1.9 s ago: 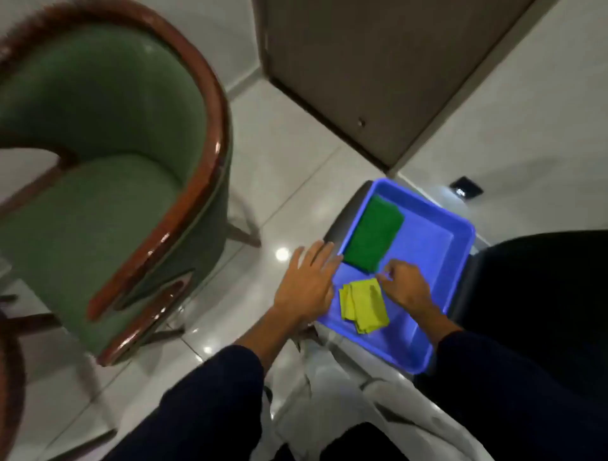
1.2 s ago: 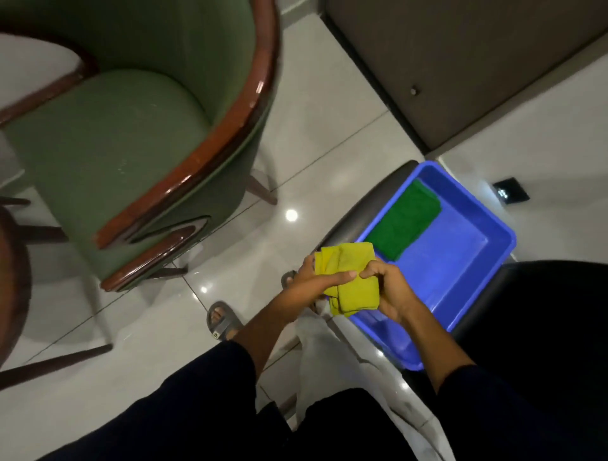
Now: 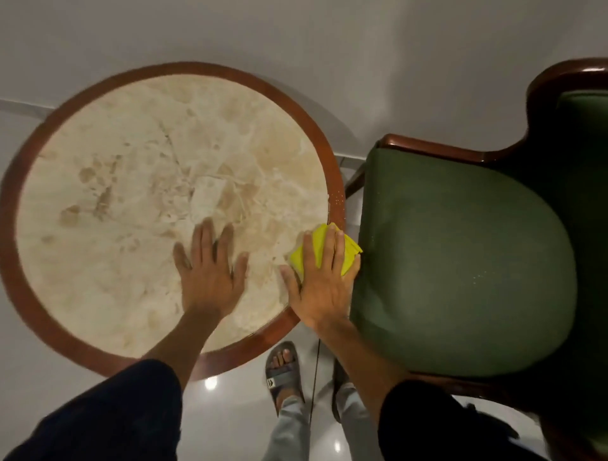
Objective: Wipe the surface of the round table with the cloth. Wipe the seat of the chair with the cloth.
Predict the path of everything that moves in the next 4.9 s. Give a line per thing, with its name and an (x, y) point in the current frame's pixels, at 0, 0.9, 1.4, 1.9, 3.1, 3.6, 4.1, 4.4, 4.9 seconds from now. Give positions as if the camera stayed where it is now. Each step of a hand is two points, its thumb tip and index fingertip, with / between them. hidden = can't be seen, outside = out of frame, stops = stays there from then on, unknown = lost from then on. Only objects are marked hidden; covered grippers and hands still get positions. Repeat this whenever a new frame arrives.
folded yellow cloth: (325, 253) (305, 248) (277, 180) (418, 226) (442, 161) (489, 200) (465, 277) (530, 193) (500, 246)
left hand: (240, 254)/(224, 228) (227, 250)/(221, 228) (224, 249)/(220, 227) (324, 275)/(320, 254) (359, 306)/(349, 298) (391, 295)/(370, 271) (404, 297)/(383, 265) (430, 260)/(418, 230) (423, 254)/(414, 227)
right hand: (290, 264)/(309, 235) (279, 273)/(282, 236) (245, 201)/(257, 164) (422, 218)/(425, 197) (423, 167)/(421, 152) (469, 218)/(466, 196) (453, 305)/(437, 277) (508, 208)/(509, 188) (484, 264)/(474, 239)

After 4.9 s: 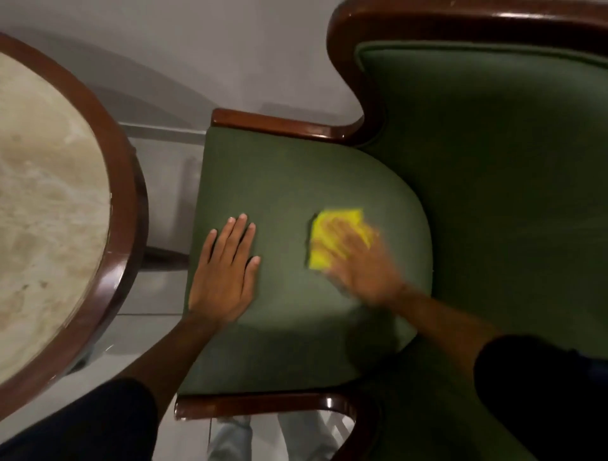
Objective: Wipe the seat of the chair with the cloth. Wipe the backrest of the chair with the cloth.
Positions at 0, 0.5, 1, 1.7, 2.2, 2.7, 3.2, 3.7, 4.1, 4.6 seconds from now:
folded yellow cloth: (339, 240) (228, 326) (292, 273) (494, 278) outside outside (472, 264) outside outside outside
left hand: (252, 258)/(245, 225) (204, 254)/(208, 228) (276, 285)/(262, 281) (502, 275)/(485, 251) outside outside (503, 239)/(459, 237) outside outside outside
right hand: (326, 261)/(318, 233) (233, 356)/(213, 347) (309, 270)/(310, 238) outside outside outside outside outside outside outside

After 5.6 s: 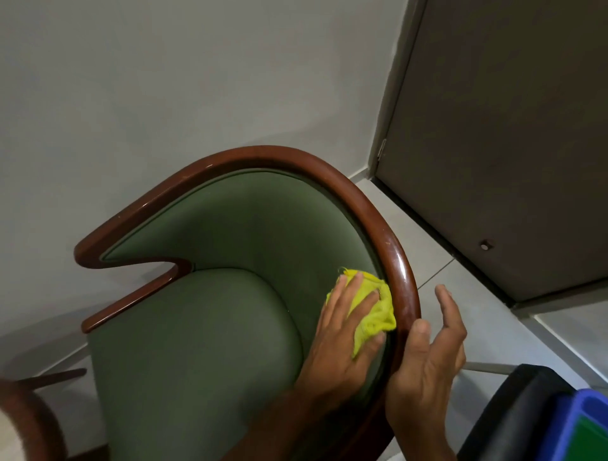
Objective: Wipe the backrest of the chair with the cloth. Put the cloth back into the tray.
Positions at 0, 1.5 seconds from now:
folded yellow cloth: (363, 310) outside
left hand: (380, 329)/(378, 287) outside
right hand: (418, 328)/(440, 286) outside

